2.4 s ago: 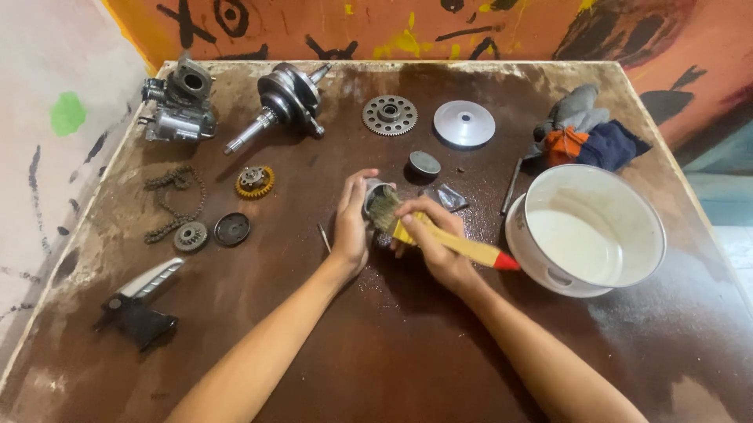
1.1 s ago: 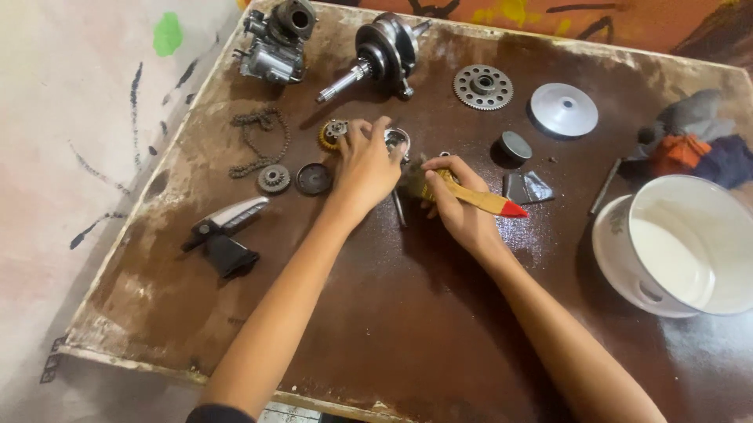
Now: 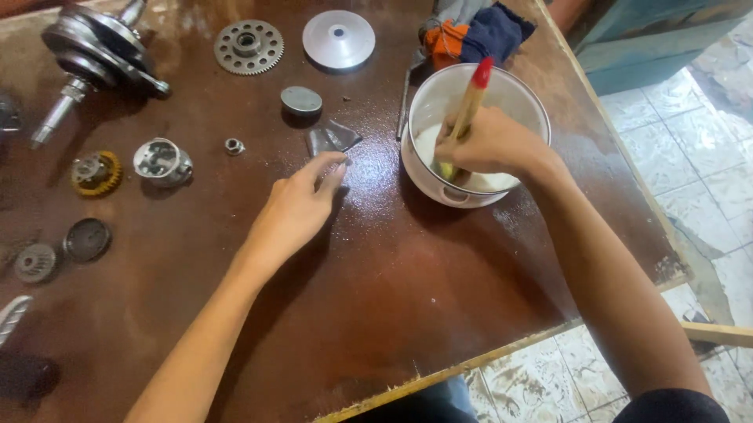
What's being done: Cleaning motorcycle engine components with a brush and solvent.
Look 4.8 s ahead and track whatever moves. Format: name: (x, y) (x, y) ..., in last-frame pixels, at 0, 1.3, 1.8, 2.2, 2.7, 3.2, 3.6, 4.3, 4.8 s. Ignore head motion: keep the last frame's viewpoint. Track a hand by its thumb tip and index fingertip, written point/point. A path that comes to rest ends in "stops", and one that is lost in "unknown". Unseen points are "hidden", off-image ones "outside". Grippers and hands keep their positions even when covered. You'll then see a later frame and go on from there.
wooden paintbrush with red tip: (466, 118) (450, 204) (444, 195) (436, 214) (432, 221) (432, 216) (446, 198) (439, 209) (444, 208)
thin metal rod: hidden hidden hidden (385, 156) (383, 159) (381, 163) (378, 171) stops
left hand: (345, 167)/(343, 160) (379, 165)/(385, 165) (378, 187)/(383, 161) (372, 188)/(381, 169) (361, 186)/(372, 155) (366, 184)/(383, 157) (373, 172)/(386, 166) (369, 181)/(380, 164) (372, 173)/(380, 155)
right hand: (440, 152)/(448, 148) (408, 181)/(413, 168) (402, 182)/(403, 167) (403, 191)/(402, 172) (404, 195)/(405, 179) (405, 197)/(404, 176) (405, 192)/(406, 171) (405, 191)/(408, 171) (408, 181)/(416, 163)

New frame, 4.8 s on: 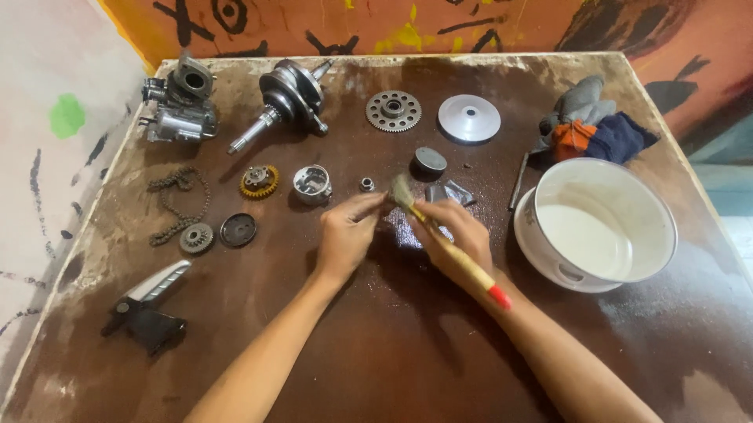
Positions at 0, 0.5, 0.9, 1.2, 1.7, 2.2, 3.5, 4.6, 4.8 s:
wooden paintbrush with red tip: (447, 244) (449, 250) (450, 238) (439, 256) (436, 253) (431, 256) (435, 252) (428, 261) (433, 251)
thin metal rod: (382, 206) (381, 208) (382, 201) (393, 199) (392, 197) (393, 194) (378, 202) stops
left hand: (376, 209)/(384, 192) (379, 214)/(383, 196) (383, 204)/(371, 196) (378, 208)/(363, 198) (375, 205)/(361, 199) (372, 207)/(358, 199) (369, 193)/(361, 189) (380, 215)/(367, 203) (365, 209)/(361, 203)
right hand: (412, 218)/(420, 201) (416, 215)/(426, 202) (415, 219)/(424, 206) (411, 219)/(419, 206) (408, 219)/(415, 205) (405, 223)/(412, 209) (399, 233)/(399, 213) (403, 234)/(403, 216) (398, 231)/(405, 213)

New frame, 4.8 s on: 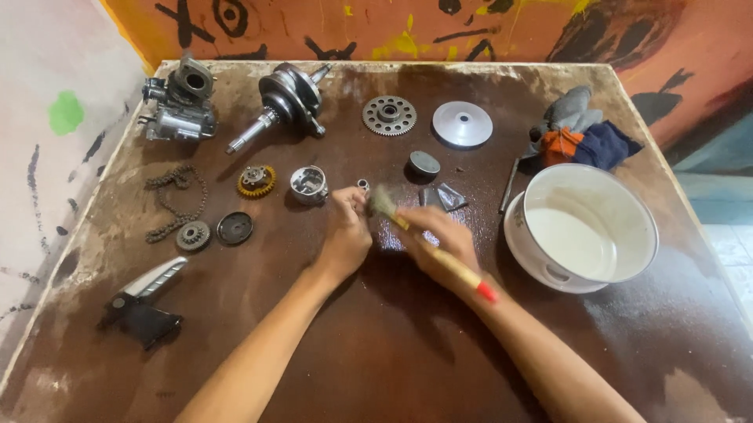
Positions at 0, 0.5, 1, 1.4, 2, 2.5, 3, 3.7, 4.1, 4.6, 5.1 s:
wooden paintbrush with red tip: (429, 247) (441, 242) (436, 249) (448, 232) (438, 245) (437, 245) (441, 242) (426, 255) (431, 246) (437, 242) (450, 232)
left hand: (362, 207)/(359, 201) (370, 203)/(363, 199) (363, 203)/(371, 195) (362, 204)/(369, 192) (362, 209)/(372, 196) (365, 211)/(371, 197) (371, 208)/(370, 203) (363, 204)/(362, 198) (367, 204)/(364, 196) (373, 204)/(369, 201) (384, 211)/(381, 197)
right hand: (396, 227)/(403, 210) (410, 217)/(416, 200) (407, 217)/(413, 204) (413, 215)/(416, 201) (406, 218)/(408, 203) (406, 220)/(408, 199) (406, 218)/(411, 197) (399, 229)/(399, 209) (396, 222)/(405, 205) (400, 220)/(406, 206) (414, 217)/(414, 199)

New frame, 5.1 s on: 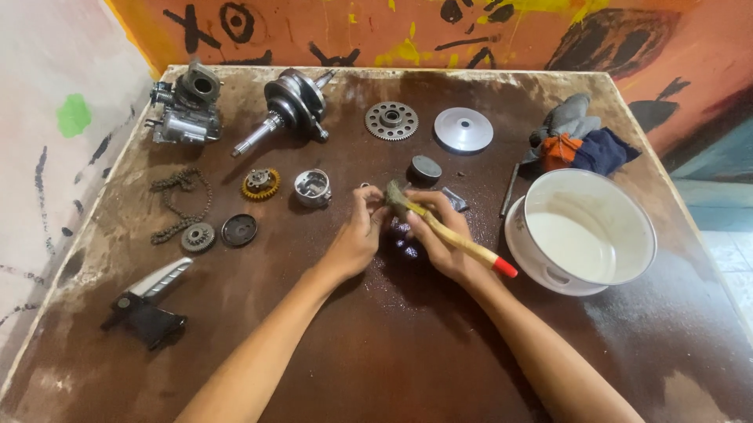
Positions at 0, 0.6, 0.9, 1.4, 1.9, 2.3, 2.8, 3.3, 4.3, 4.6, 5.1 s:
wooden paintbrush with red tip: (447, 234) (442, 241) (427, 258) (432, 250) (438, 239) (423, 259) (429, 259) (434, 259) (424, 261) (429, 251) (431, 249)
thin metal rod: (384, 204) (387, 204) (397, 200) (393, 196) (388, 199) (395, 195) (400, 196) (401, 201) (388, 207) stops
left hand: (383, 214)/(380, 199) (375, 213)/(382, 198) (375, 211)/(383, 198) (367, 217)/(377, 194) (379, 215)/(385, 206) (368, 227)/(374, 196) (368, 220)/(378, 196) (377, 211)/(383, 203) (371, 200)/(383, 206) (370, 201)/(382, 214) (370, 201)/(380, 232)
right hand: (412, 218)/(412, 201) (412, 218)/(409, 184) (403, 229)/(410, 207) (402, 225)/(406, 204) (407, 224)/(401, 203) (407, 227)/(407, 208) (411, 228)/(413, 211) (410, 227)/(412, 210) (400, 230)/(400, 218) stops

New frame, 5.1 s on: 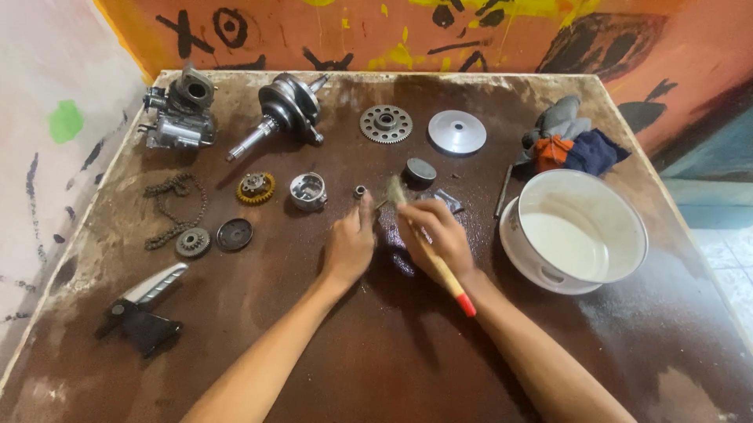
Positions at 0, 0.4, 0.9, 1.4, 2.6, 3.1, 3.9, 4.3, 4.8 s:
thin metal rod: (380, 206) (387, 204) (392, 202) (385, 205) (391, 203) (387, 199) stops
left hand: (367, 203)/(376, 234) (368, 207)/(383, 226) (377, 207)/(382, 199) (377, 207)/(380, 211) (371, 214)/(380, 196) stops
right hand: (393, 233)/(395, 216) (397, 240)/(389, 221) (396, 232)/(392, 215) (403, 221)/(410, 209) (400, 223)/(412, 215) (402, 215)/(413, 218) (402, 214)/(412, 215) (400, 217)/(409, 217) (399, 220)/(408, 214)

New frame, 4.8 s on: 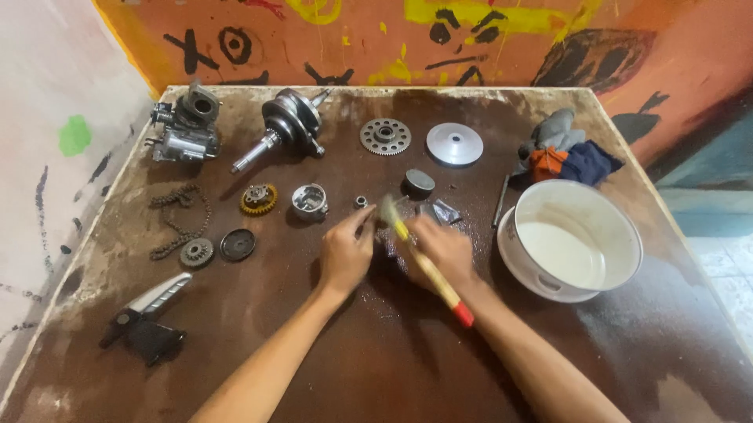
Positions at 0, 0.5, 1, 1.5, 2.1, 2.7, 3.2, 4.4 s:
wooden paintbrush with red tip: (424, 261) (426, 258) (428, 257) (426, 263) (432, 244) (424, 265) (426, 264) (437, 245)

